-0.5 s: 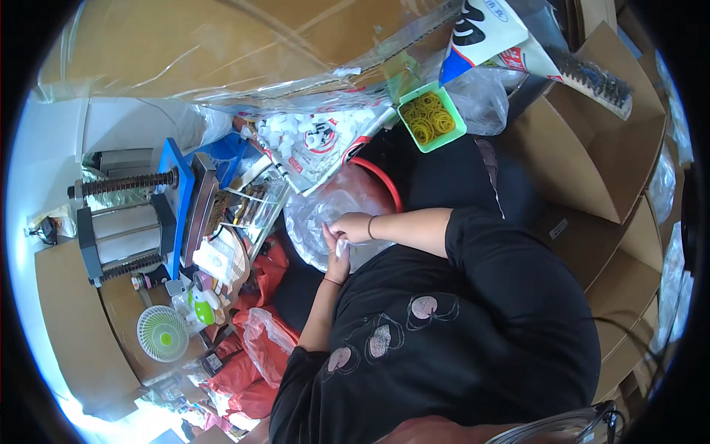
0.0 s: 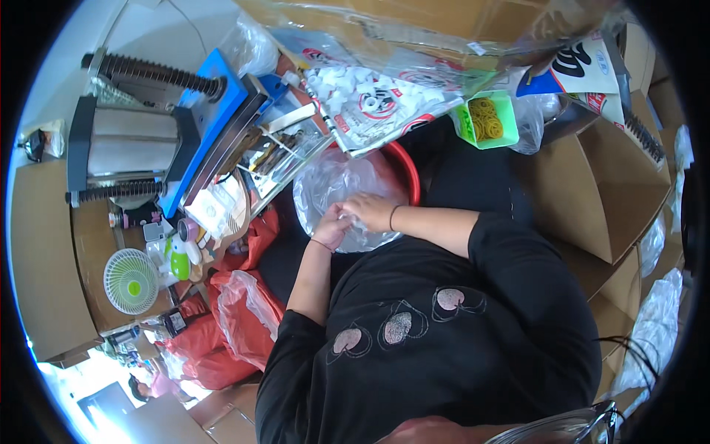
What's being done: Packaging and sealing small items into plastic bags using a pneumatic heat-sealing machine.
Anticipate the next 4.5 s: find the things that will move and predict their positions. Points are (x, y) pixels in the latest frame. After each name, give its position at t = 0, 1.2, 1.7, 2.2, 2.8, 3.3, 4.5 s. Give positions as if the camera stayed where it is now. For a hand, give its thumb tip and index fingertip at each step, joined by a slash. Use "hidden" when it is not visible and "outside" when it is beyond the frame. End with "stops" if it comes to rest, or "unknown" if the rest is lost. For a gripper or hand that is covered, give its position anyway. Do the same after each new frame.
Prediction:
clear plastic bag filled with small white packets: (346, 198) (349, 212) (354, 204) (354, 206) (352, 208) (348, 208) (383, 233)
left hand: (350, 218)/(348, 202) (305, 239)/(302, 235) (310, 250)/(313, 245) (318, 254)/(319, 251) (315, 251)/(318, 246) (307, 249)/(310, 247) (332, 298)/(345, 289)
right hand: (353, 220)/(345, 215) (308, 229)/(311, 230) (324, 219)/(329, 217) (302, 258)/(304, 256) (311, 252)/(309, 248) (318, 243)/(314, 240) (278, 336)/(269, 311)

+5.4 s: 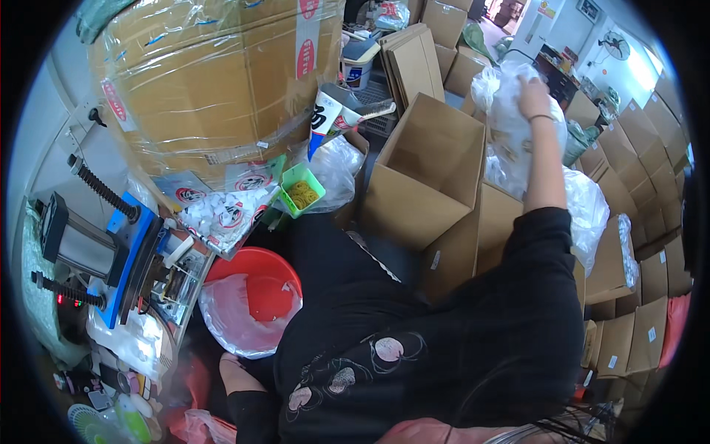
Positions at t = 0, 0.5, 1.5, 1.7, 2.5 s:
clear plastic bag filled with small white packets: (515, 122) (483, 107) stops
left hand: (216, 319)/(217, 323) (215, 356)/(218, 362) (224, 335)/(213, 320) (204, 321)/(198, 317) (254, 364)/(252, 356)
right hand: (521, 89)/(520, 77) (266, 329)/(261, 325) (264, 280)/(257, 283) (236, 259)/(222, 249) (296, 320)/(291, 310)

